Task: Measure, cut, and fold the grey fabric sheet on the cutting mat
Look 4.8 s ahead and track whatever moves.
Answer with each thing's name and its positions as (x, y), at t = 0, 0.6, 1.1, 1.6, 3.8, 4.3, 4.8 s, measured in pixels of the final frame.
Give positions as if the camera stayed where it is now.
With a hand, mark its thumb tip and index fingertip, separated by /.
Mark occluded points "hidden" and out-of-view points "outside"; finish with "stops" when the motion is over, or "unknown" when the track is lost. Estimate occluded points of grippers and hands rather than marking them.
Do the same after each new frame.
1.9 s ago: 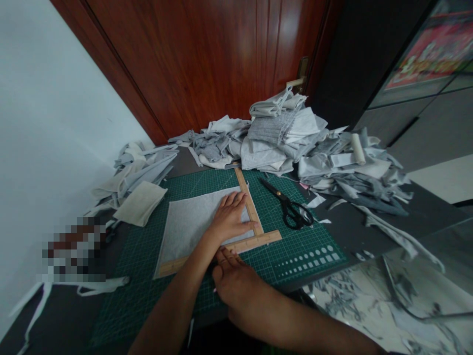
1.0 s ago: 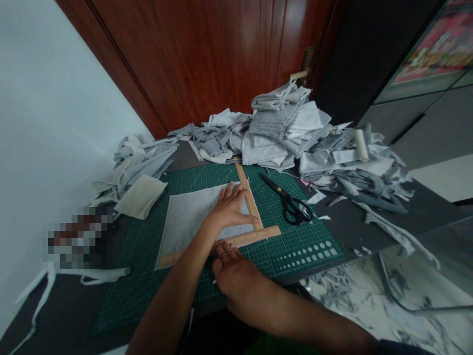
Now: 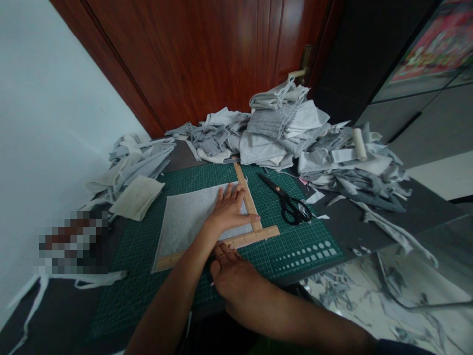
pink tailor's chalk: (212, 284) (210, 282) (211, 287) (211, 294) hidden (258, 203) (265, 216)

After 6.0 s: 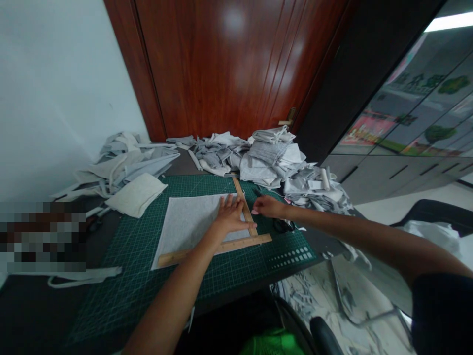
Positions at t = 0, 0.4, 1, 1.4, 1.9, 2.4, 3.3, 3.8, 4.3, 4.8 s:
grey fabric sheet: (202, 227) (202, 227) (202, 227) (202, 227) (202, 227) (202, 227) (202, 227) (212, 216) (217, 214) (217, 216)
wooden ruler: (217, 248) (217, 248) (217, 248) (217, 248) (217, 248) (217, 248) (220, 255) (235, 232) (238, 215) (251, 205)
pink tailor's chalk: (255, 211) (251, 205) (245, 196) (253, 213) (261, 233) (264, 226) hidden hidden hidden hidden
left hand: (256, 225)/(246, 203) (256, 226)/(245, 203) (256, 226)/(245, 203) (255, 225)/(246, 205) (254, 226)/(247, 203) (255, 228)/(247, 204) (250, 220)/(242, 203) (223, 197)/(215, 190) (235, 228)/(233, 217) (233, 236)/(229, 227)

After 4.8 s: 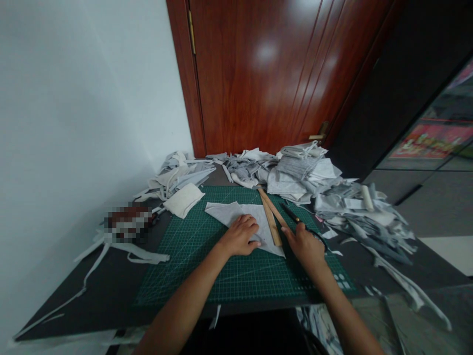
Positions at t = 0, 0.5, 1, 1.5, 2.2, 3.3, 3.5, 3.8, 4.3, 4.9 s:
grey fabric sheet: (245, 222) (244, 226) (236, 228) (226, 243) (225, 243) (219, 259) (222, 264) (226, 271) stops
wooden ruler: (270, 218) (270, 218) (270, 218) (262, 226) (280, 223) stops
pink tailor's chalk: hidden (320, 218) (329, 233) stops
black scissors: (301, 225) (301, 225) (301, 225) (301, 225) (307, 242) (315, 315) (327, 341) outside outside outside
left hand: (259, 244)/(256, 235) (242, 255)/(243, 256) (252, 279)/(254, 259) (251, 276)/(254, 257) (270, 269)/(269, 245) (274, 284)/(265, 250) (286, 304)/(273, 261) (282, 311)/(277, 272) (281, 310)/(279, 279) (283, 310)/(280, 277)
right hand: (287, 229)/(298, 231) (317, 226)/(319, 225) (315, 245)/(309, 236) (306, 235)/(308, 228) (306, 242)/(295, 242) outside/(311, 327) outside/(321, 352) outside outside outside

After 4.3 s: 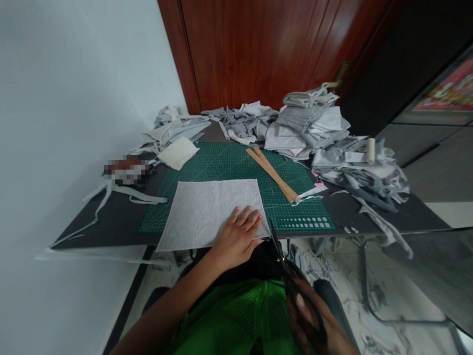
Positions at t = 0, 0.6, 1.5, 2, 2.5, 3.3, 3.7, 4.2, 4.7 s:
black scissors: (286, 271) (283, 271) (283, 271) (282, 270) (281, 264) stops
right hand: (295, 292)/(283, 281) (289, 294)/(279, 279) (287, 294)/(278, 279) (287, 296)/(279, 282) (282, 279)/(279, 273) (279, 277)/(277, 270) (280, 278)/(277, 270) (280, 281)/(278, 270) (284, 272)/(280, 271)

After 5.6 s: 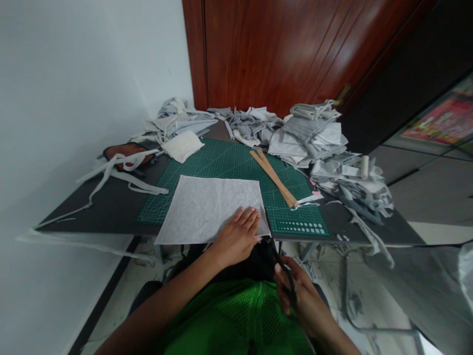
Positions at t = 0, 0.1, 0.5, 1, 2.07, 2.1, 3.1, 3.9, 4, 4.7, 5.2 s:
black scissors: (276, 255) (276, 256) (277, 256) (278, 256) (277, 255) (277, 255) (277, 257) (276, 246) stops
right hand: (276, 264)/(271, 261) (276, 265)/(272, 261) (276, 266)/(271, 261) (279, 263)/(276, 266) (278, 266)/(274, 262) (278, 266)/(274, 262) (276, 268)/(273, 264) (275, 254)/(274, 256) stops

